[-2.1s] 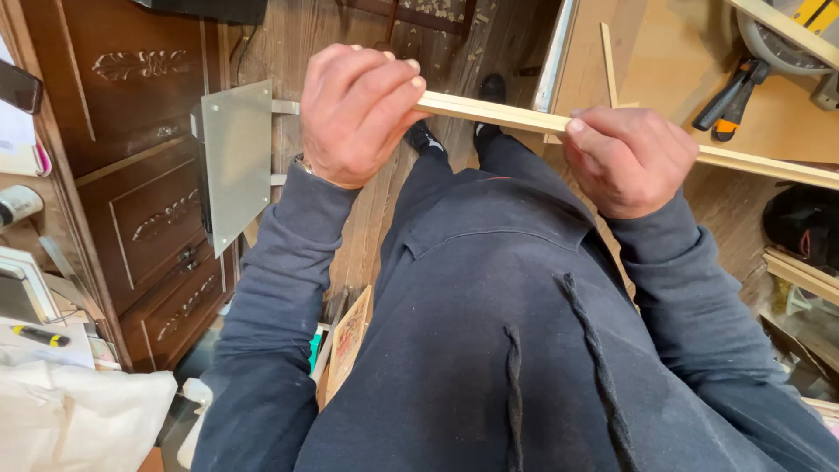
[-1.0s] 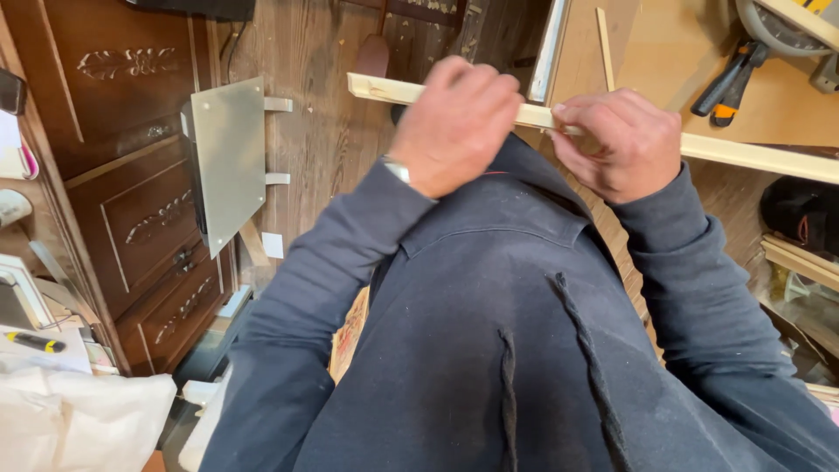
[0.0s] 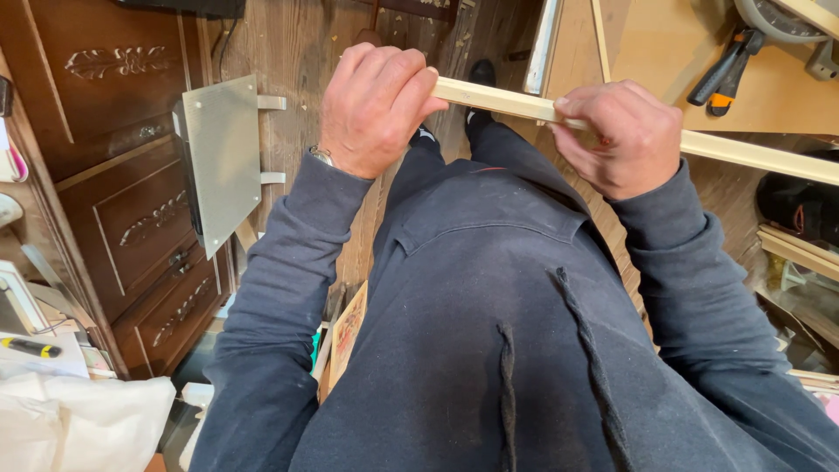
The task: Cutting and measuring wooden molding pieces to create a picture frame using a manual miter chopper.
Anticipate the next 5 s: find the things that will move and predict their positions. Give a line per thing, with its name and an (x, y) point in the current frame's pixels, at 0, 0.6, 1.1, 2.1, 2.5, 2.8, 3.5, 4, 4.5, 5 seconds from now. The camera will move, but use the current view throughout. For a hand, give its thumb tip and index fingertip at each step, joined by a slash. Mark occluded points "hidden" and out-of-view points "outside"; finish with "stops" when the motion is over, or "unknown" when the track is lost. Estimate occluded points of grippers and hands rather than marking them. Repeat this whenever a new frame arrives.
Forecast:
short wooden molding piece: (459, 90) (440, 94) (468, 93) (489, 101) (514, 53) (560, 60) (623, 68) (603, 314) (590, 371) (470, 400)
long wooden molding strip: (714, 147) (714, 144) (715, 144) (756, 132) (783, 90) (799, 9) (792, 159) (788, 229) hidden hidden
left hand: (443, 106)/(431, 73) (483, 119)/(495, 91) (466, 112)/(465, 74) (487, 112)/(475, 91) (497, 73)/(481, 53) (545, 74)/(533, 48) (606, 80)/(596, 60) (588, 321)/(579, 309) (573, 423)/(562, 411) outside/(491, 467)
right hand: (554, 119)/(573, 116) (548, 125)/(559, 114) (555, 122)/(570, 113) (558, 133)/(568, 106) (603, 93)/(613, 77) (647, 11)/(657, 6) unknown

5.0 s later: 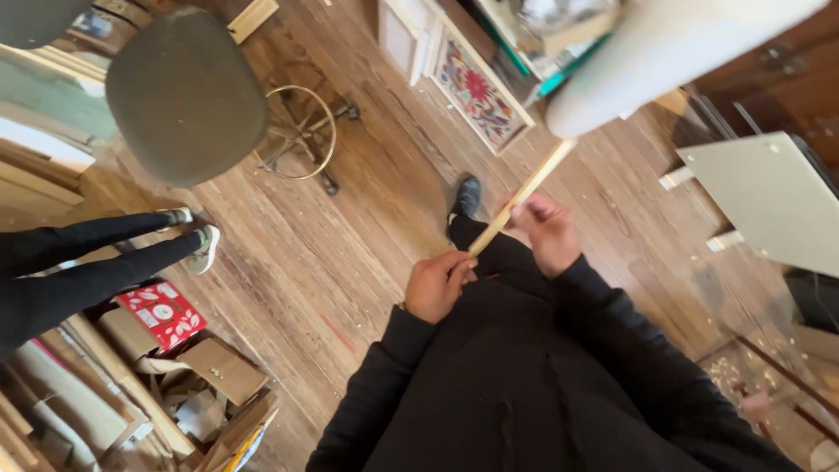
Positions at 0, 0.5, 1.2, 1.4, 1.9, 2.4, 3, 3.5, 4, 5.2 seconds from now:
short wooden molding piece: (519, 199) (444, 134) outside outside outside outside (755, 32) outside outside outside
wooden sanding block: hidden hidden outside outside outside outside (733, 16) (765, 23) outside (765, 57)
left hand: (469, 260)/(470, 258) (252, 118)/(245, 105) outside outside outside outside (739, 8)/outside outside outside (822, 10)/outside
right hand: (513, 211)/(504, 202) (448, 140)/(438, 135) outside/(392, 6) outside outside outside (774, 25)/(824, 8) (836, 0)/outside outside outside

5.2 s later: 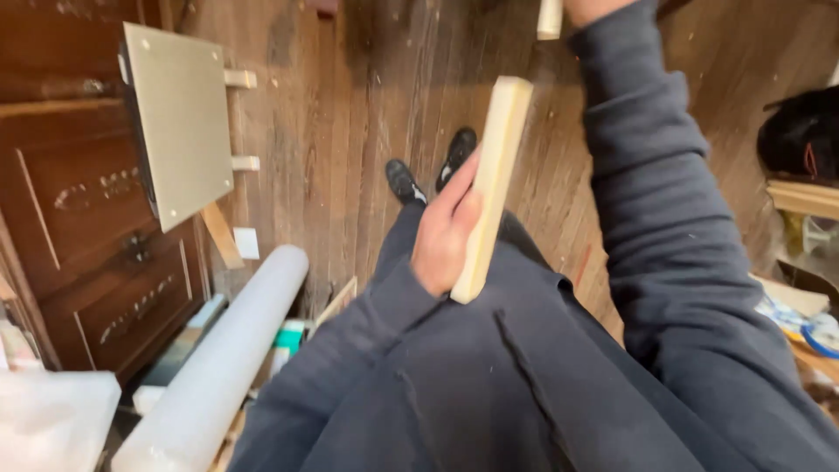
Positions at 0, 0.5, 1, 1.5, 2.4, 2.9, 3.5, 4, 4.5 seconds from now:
short wooden molding piece: (551, 16) (517, 78) (500, 66) (524, 62) outside outside (602, 97) outside outside
wooden sanding block: (492, 187) (382, 165) (371, 152) (402, 145) outside outside stops
left hand: (466, 188)/(467, 143) (366, 174)/(360, 133) (359, 160)/(349, 123) (391, 150)/(378, 115) (562, 20)/outside (529, 6)/outside (518, 35)/outside (513, 32)/outside (512, 30)/outside
right hand: outside/(568, 12) (545, 57)/(511, 44) (506, 68)/(502, 35) (507, 90)/(505, 88) outside outside (595, 82)/(574, 89) (634, 4)/outside (559, 89)/(580, 81)

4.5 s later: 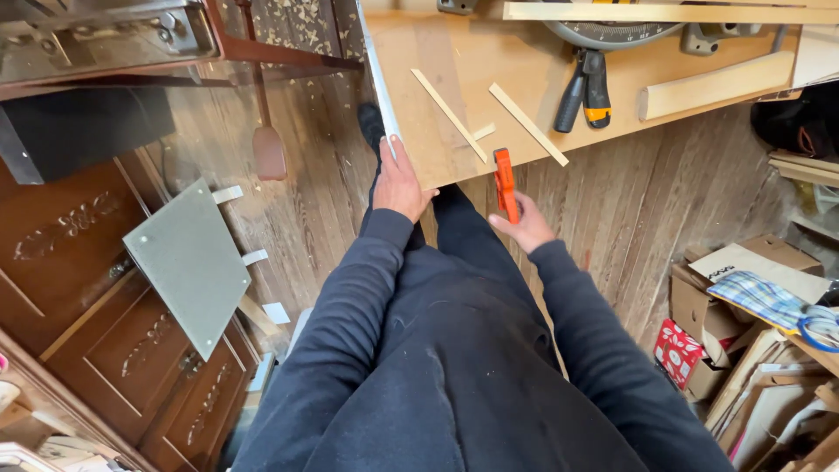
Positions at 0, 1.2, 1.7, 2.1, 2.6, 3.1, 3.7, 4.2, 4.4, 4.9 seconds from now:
short wooden molding piece: (528, 125) (528, 125) (528, 125) (530, 134) (549, 173) (548, 189) (568, 191) (587, 189) (606, 181) (625, 144)
orange spring clamp: (506, 185) (484, 32) stops
left hand: (435, 192)/(391, 137) (432, 184)/(390, 138) (430, 177)/(394, 138) (429, 175)/(399, 140) (427, 169)/(397, 137) (424, 161)/(398, 133) (435, 155)/(415, 130) (422, 125)/(425, 132) (416, 112)/(429, 125) (403, 108)/(405, 122)
right hand: (495, 216)/(518, 191) (485, 136)/(504, 110) (552, 165)/(573, 152) (555, 174)/(560, 168) (548, 211)/(552, 205) (541, 221)/(545, 214) (525, 216)/(531, 207) (531, 187)/(534, 185) (549, 171)/(550, 168) (565, 145)/(565, 144)

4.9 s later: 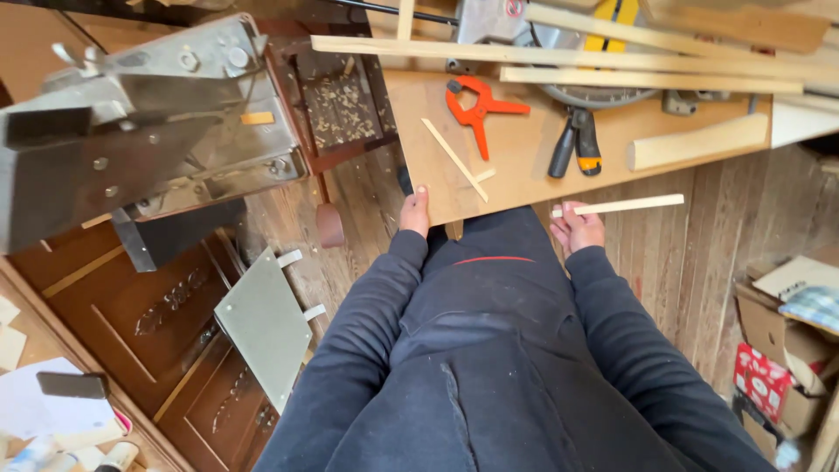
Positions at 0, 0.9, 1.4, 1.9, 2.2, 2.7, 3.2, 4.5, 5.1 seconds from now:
short wooden molding piece: (619, 205) (659, 181) (631, 122) (611, 118) (619, 115) (629, 106) (643, 115) (685, 80) (669, 116)
long wooden molding strip: (603, 60) (603, 60) (603, 60) (603, 60) (603, 60) (600, 38) (624, 38) (609, 16) (527, 46)
electric miter saw: (606, 42) (606, 42) (556, 52) (558, 31) (566, 31) (571, 30) (591, 41) (601, 32) (599, 42)
left hand: (421, 188)/(426, 197) (357, 55)/(331, 16) (362, 59)/(356, 65) (366, 8)/outside (348, 36)/outside (283, 18)/(291, 22) (311, 65)/(322, 62) (344, 109)/(350, 102) (352, 120)/(338, 101)
right hand: (566, 207)/(567, 206) (616, 166)/(604, 174) (602, 115)/(573, 109) (599, 106)/(574, 102) (607, 105)/(584, 96) (618, 97)/(598, 86) (637, 102)/(617, 91) (665, 72)/(637, 68) (651, 113)/(640, 110)

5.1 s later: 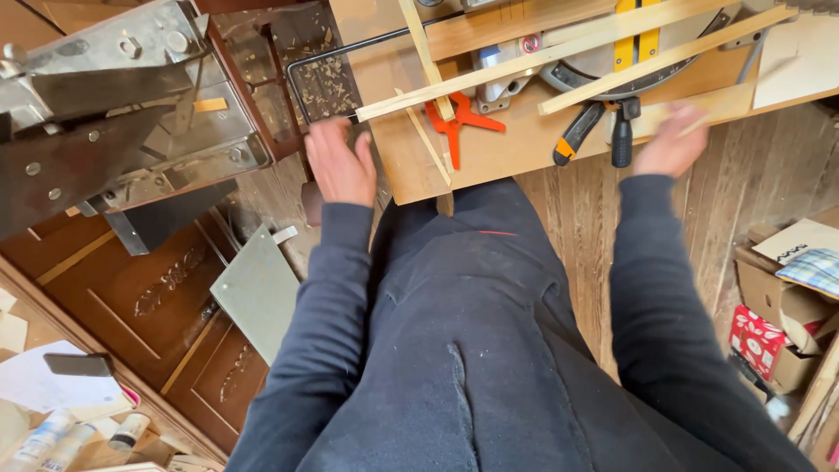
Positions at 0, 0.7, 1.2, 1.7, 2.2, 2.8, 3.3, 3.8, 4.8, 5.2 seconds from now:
short wooden molding piece: (701, 122) (462, 164) (482, 183) (499, 182) (499, 173) (413, 197) (363, 223) (280, 269) (117, 184) (126, 181)
thin mitered wood sliver: (425, 139) (402, 146) (384, 200) hidden hidden hidden hidden hidden hidden hidden
left hand: (368, 139)/(352, 122) (409, 173)/(405, 166) (390, 210)/(394, 195) unknown
right hand: (680, 110)/(668, 106) (458, 185)/(467, 182) (463, 204)/(467, 215) (477, 209)/(479, 217) (482, 201)/(485, 212) (439, 207)/(425, 230) (429, 216)/(424, 214) (328, 240)/(324, 229) (212, 156)/(200, 150) (239, 163)/(225, 142)

